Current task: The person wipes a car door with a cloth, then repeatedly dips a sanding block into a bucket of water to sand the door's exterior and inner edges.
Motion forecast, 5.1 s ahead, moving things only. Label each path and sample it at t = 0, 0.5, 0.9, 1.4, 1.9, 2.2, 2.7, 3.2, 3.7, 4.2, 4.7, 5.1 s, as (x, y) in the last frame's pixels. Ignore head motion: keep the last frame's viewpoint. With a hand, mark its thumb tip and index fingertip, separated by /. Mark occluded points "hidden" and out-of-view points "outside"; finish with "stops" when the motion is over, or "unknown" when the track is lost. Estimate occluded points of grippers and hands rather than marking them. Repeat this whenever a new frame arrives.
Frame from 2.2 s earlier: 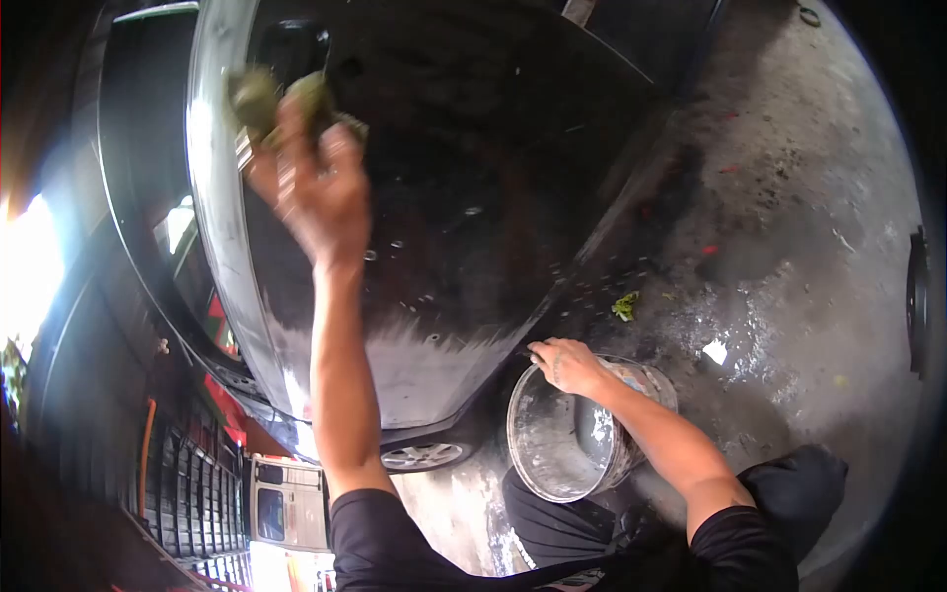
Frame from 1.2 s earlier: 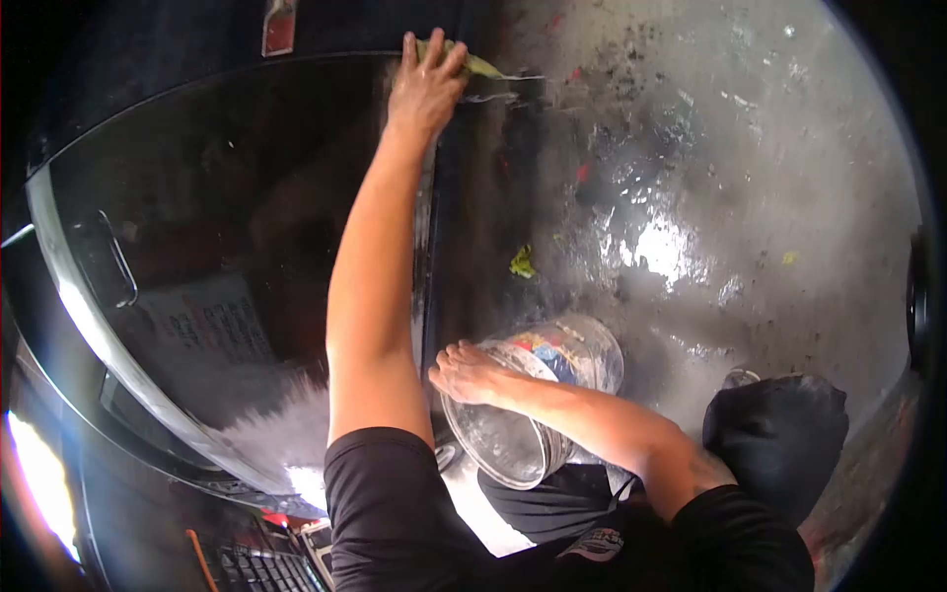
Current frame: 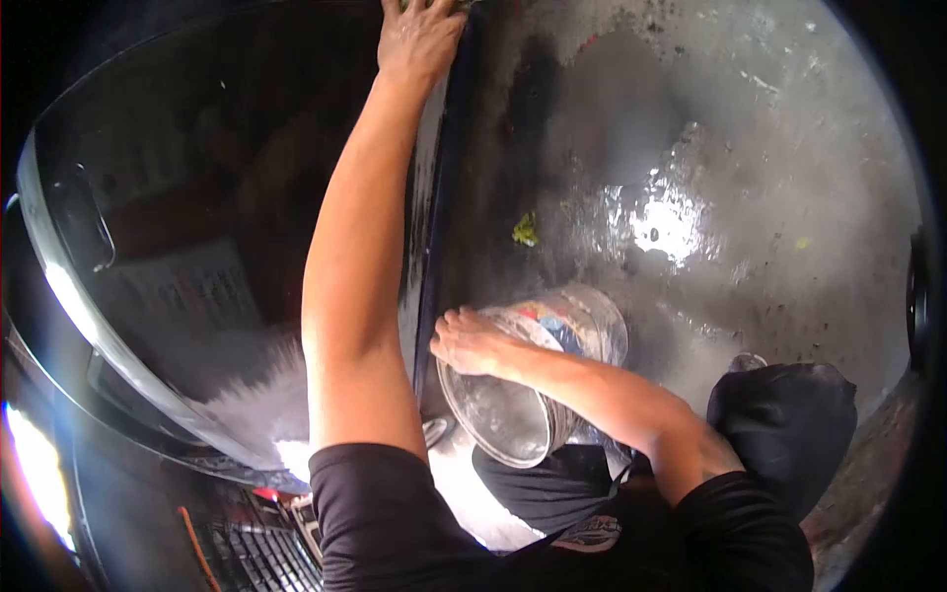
yellow-green cloth: (456, 4) (443, 279) (441, 378) (537, 381) (537, 381) (537, 381) (537, 381) (537, 381) hidden hidden hidden hidden
dark sanding block: hidden hidden hidden hidden hidden (510, 371) (490, 257) (509, 145) (513, 178) (627, 113) (553, 38) (525, 70)
black car door: (229, 222) (229, 222) (229, 222) (229, 222) (272, 280) (280, 264) (259, 271) (242, 242) (238, 236) (247, 236) (236, 239) (236, 243)
left hand: (453, 21)/outside (425, 303)/(430, 285) (446, 421)/(449, 403) (308, 425)/(295, 416) (124, 369)/(108, 372) (120, 356)/(104, 366) (117, 399)/(104, 390) (87, 396)/(86, 384) stops
right hand: (444, 349)/(452, 344) (449, 351)/(455, 346) (449, 371)/(438, 363) (515, 356)/(519, 349) (542, 360)/(535, 346) (520, 388)/(517, 371) (494, 274)/(484, 226) (474, 176)/(522, 130) (492, 187)/(533, 147) (607, 126)/(628, 101) (524, 77)/(566, 36) (501, 103)/(532, 58)

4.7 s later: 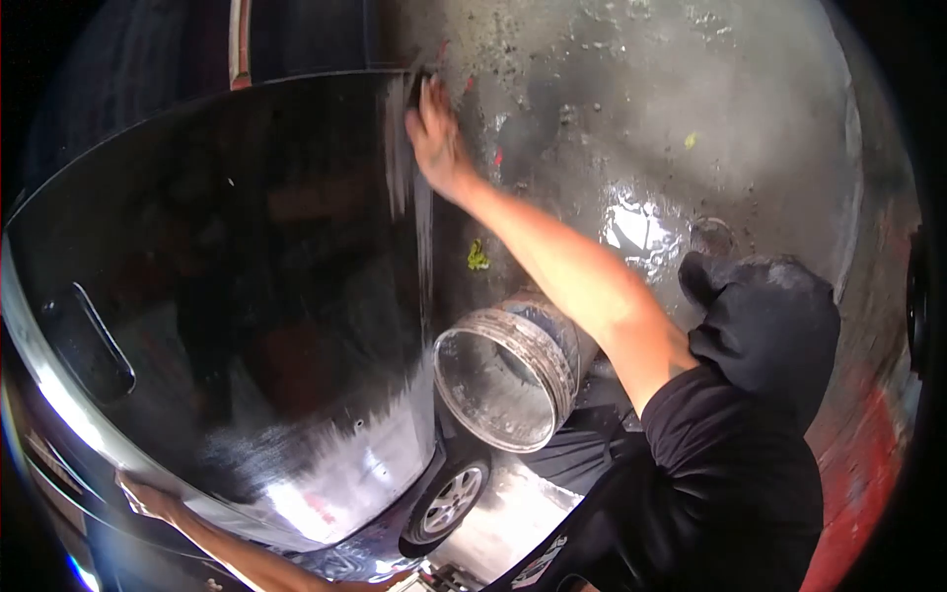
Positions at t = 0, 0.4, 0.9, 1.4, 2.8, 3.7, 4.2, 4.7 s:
dark sanding block: (419, 92) (409, 119) (412, 75) (408, 82) (405, 111) (400, 119) (395, 97) (395, 125)
right hand: (409, 123)/(427, 87) (401, 146)/(413, 111) (401, 99)/(418, 67) (401, 104)/(415, 68) (401, 138)/(412, 99) (393, 147)/(405, 108) (387, 120)/(403, 83) (391, 149)/(403, 112)

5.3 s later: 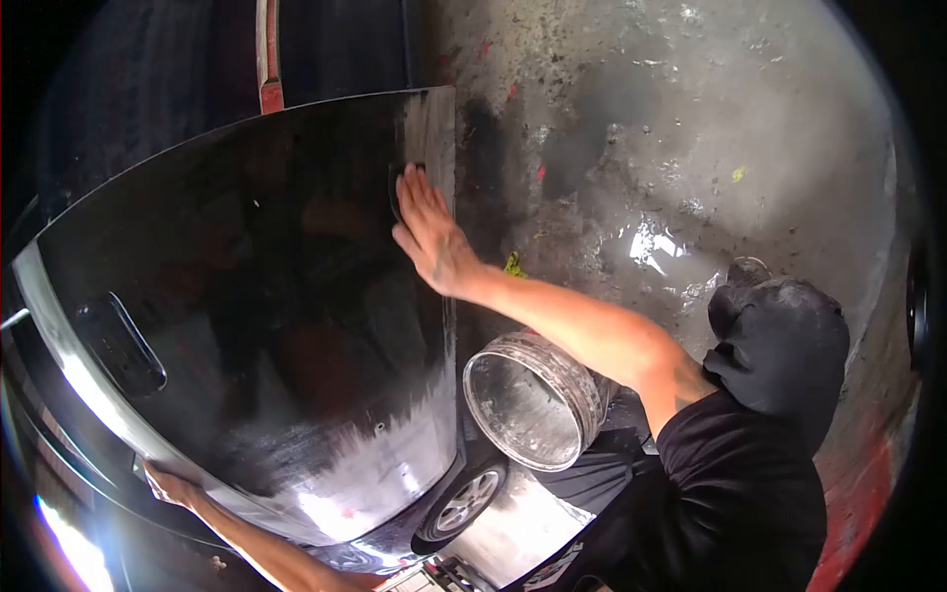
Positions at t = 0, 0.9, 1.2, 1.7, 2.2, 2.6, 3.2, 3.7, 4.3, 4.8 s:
dark sanding block: (405, 188) (388, 119) (402, 142) (403, 187) (413, 114) (403, 110) (402, 138) (403, 122) (395, 113) (397, 144)
right hand: (396, 229)/(401, 180) (383, 156)/(397, 101) (382, 188)/(395, 131) (400, 228)/(404, 173) (402, 149)/(412, 100) (386, 144)/(399, 93) (391, 173)/(405, 123) (392, 154)/(405, 107) (385, 139)/(396, 97) (386, 180)/(389, 132)

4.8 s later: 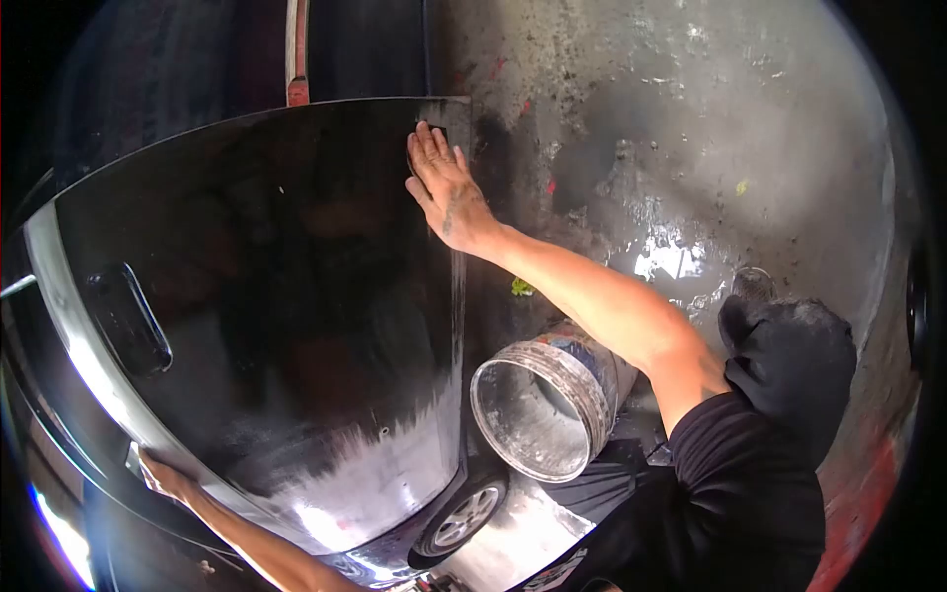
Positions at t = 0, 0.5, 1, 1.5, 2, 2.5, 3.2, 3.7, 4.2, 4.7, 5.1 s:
dark sanding block: (420, 147) (414, 128) (443, 117) (416, 120) (411, 114) (434, 117) (423, 110) (431, 111) (441, 109) (439, 130) (448, 146)
right hand: (408, 180)/(413, 135) (403, 148)/(409, 110) (435, 134)/(444, 102) (413, 137)/(422, 105) (400, 135)/(409, 100) (426, 124)/(438, 93) (415, 134)/(421, 98) (425, 130)/(433, 96) (429, 121)/(448, 89) (429, 154)/(442, 121) (437, 171)/(448, 136)

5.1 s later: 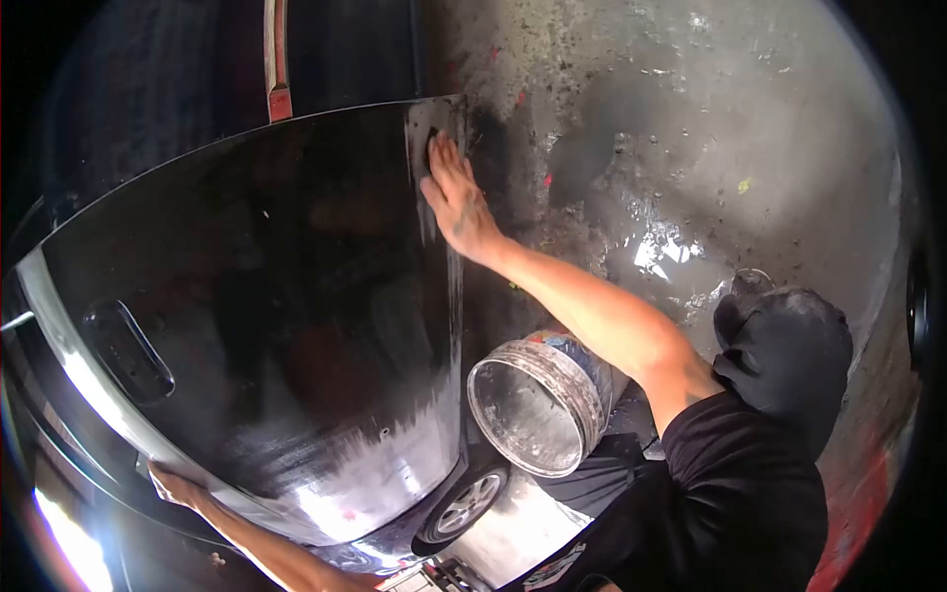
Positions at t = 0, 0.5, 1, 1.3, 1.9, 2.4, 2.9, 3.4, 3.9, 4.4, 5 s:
dark sanding block: (435, 151) (428, 109) (428, 120) (429, 118) (427, 117) (417, 140) (414, 129) (413, 116) (424, 181) (410, 116) (414, 126)
right hand: (424, 179)/(435, 140) (424, 130)/(433, 94) (423, 143)/(429, 106) (424, 138)/(434, 106) (421, 136)/(431, 99) (403, 174)/(413, 128) (399, 164)/(410, 116) (400, 143)/(411, 98) (410, 216)/(416, 172) (397, 144)/(405, 101) (403, 158)/(407, 114)

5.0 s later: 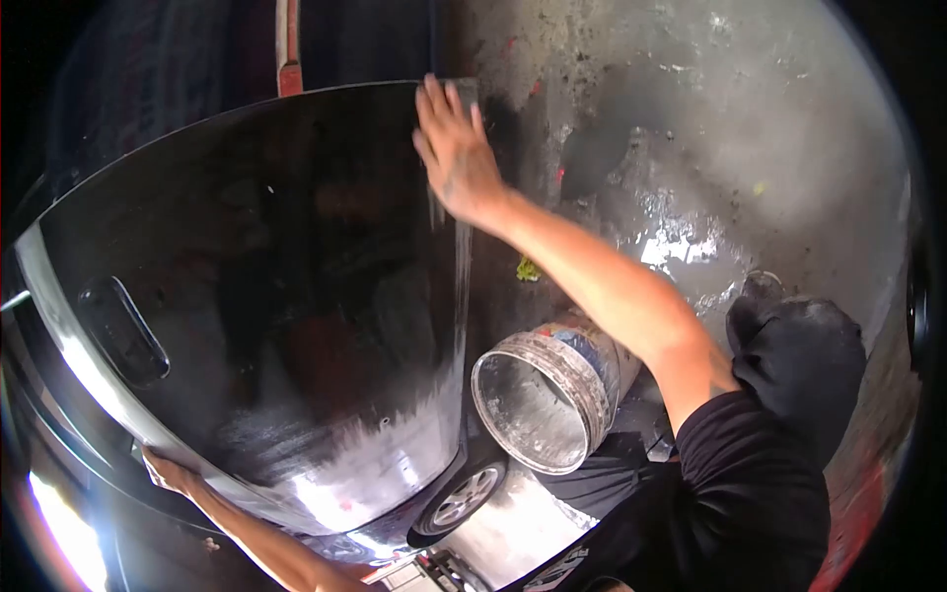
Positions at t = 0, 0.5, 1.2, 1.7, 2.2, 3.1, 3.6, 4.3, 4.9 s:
dark sanding block: (431, 105) (426, 108) (477, 86) (467, 154) (454, 397) (481, 385) (515, 385) (558, 384) (541, 399)
black car door: (274, 320) (274, 320) (274, 325) (281, 315) (326, 339) (341, 345) (341, 345) (396, 228) (372, 259)
left hand: (142, 446)/(144, 440) (142, 446)/(143, 440) (143, 450)/(145, 442) (142, 446)/(144, 441) (152, 445)/(153, 442) (531, 405)/(531, 405) (591, 371)/(584, 358) (556, 393)/(559, 388) (551, 402)/(535, 399)
right hand: (418, 137)/(424, 92) (415, 140)/(423, 94) (458, 111)/(481, 82) (455, 168)/(473, 137) (463, 397)/(458, 383) (491, 404)/(477, 382) (494, 394)/(484, 385) (308, 112)/(318, 96) (324, 98)/(339, 85)

